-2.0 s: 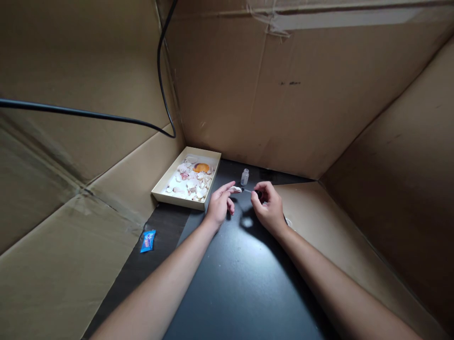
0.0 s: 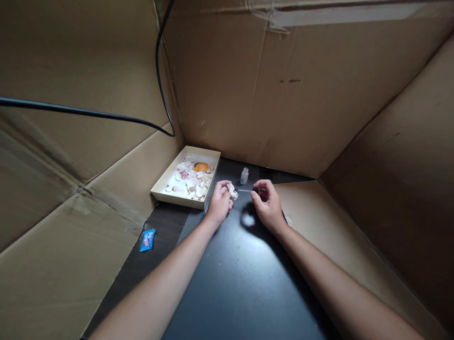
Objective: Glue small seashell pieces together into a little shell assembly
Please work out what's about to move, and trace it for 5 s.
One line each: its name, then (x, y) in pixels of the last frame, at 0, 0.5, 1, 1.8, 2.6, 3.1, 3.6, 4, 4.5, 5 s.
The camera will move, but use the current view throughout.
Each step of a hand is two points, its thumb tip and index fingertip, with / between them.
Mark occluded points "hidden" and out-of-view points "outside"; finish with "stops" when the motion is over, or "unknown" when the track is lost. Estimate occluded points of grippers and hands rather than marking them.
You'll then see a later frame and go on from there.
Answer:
left hand: (231, 193)/(230, 185) (232, 194)/(236, 184) (232, 193)/(238, 184) (232, 192)/(237, 185) (238, 186)/(240, 180) stops
right hand: (251, 193)/(254, 189) (251, 194)/(253, 189) (253, 193)/(253, 190) (253, 195)/(254, 192) (254, 191)/(254, 188) (253, 190)/(251, 187) (252, 188)/(249, 190) (248, 191)/(247, 193) stops

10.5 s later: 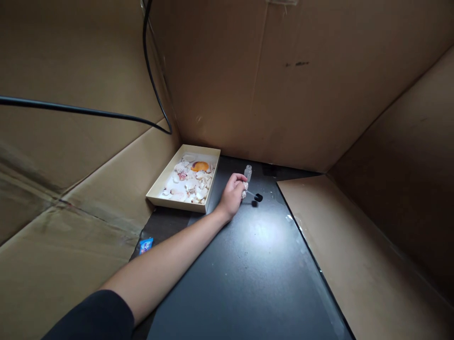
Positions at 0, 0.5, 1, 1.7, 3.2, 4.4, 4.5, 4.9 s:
black glue cap with brush applicator: (257, 196) (257, 196) (258, 195) (264, 191) (265, 189) (265, 190) (268, 188) (265, 191)
left hand: (246, 183)/(246, 181) (247, 183)/(246, 181) (244, 184)/(244, 180) (240, 182)/(243, 179) (243, 182)/(246, 179) (245, 184)/(242, 189) stops

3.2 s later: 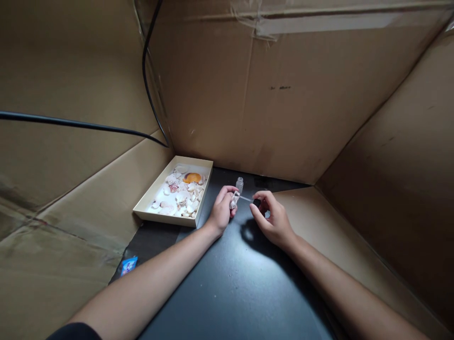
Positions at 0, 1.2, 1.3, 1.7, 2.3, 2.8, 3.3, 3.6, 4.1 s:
black glue cap with brush applicator: (255, 202) (256, 203) (258, 201) (255, 204) (255, 204) (256, 199) (255, 203) (257, 201) (261, 181)
left hand: (234, 194)/(237, 192) (236, 197)/(233, 202) (236, 197)/(232, 202) (235, 195)/(234, 201) (234, 197)/(232, 201) (236, 199)/(234, 201) (236, 197)/(232, 201) (236, 195)/(238, 195) (204, 188)/(202, 183)
right hand: (251, 206)/(253, 200) (252, 206)/(251, 202) (254, 204)/(253, 202) (251, 206)/(253, 198) (250, 207)/(255, 202) (252, 204)/(255, 198) (252, 207)/(252, 202) (253, 204)/(255, 198) (258, 184)/(257, 177)

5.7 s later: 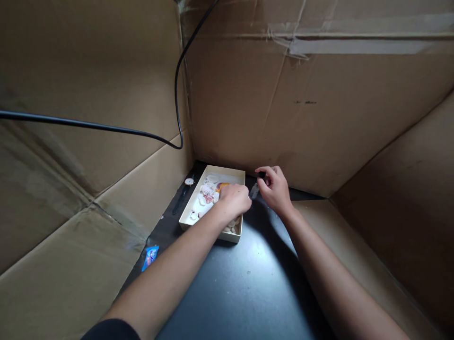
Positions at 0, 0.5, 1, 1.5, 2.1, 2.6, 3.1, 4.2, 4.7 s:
black glue cap with brush applicator: (260, 177) (262, 178) (261, 181) (259, 185) stops
left hand: (248, 198)/(246, 199) (248, 195)/(244, 192) (254, 189)/(255, 189) (254, 191)/(256, 190) (256, 191)/(256, 188) (257, 192)/(256, 188) (257, 190)/(256, 187) (254, 191)/(255, 188) (244, 194)/(242, 190)
right hand: (260, 179)/(255, 172) (261, 180)/(256, 173) (259, 183)/(255, 178) (258, 188)/(256, 184) stops

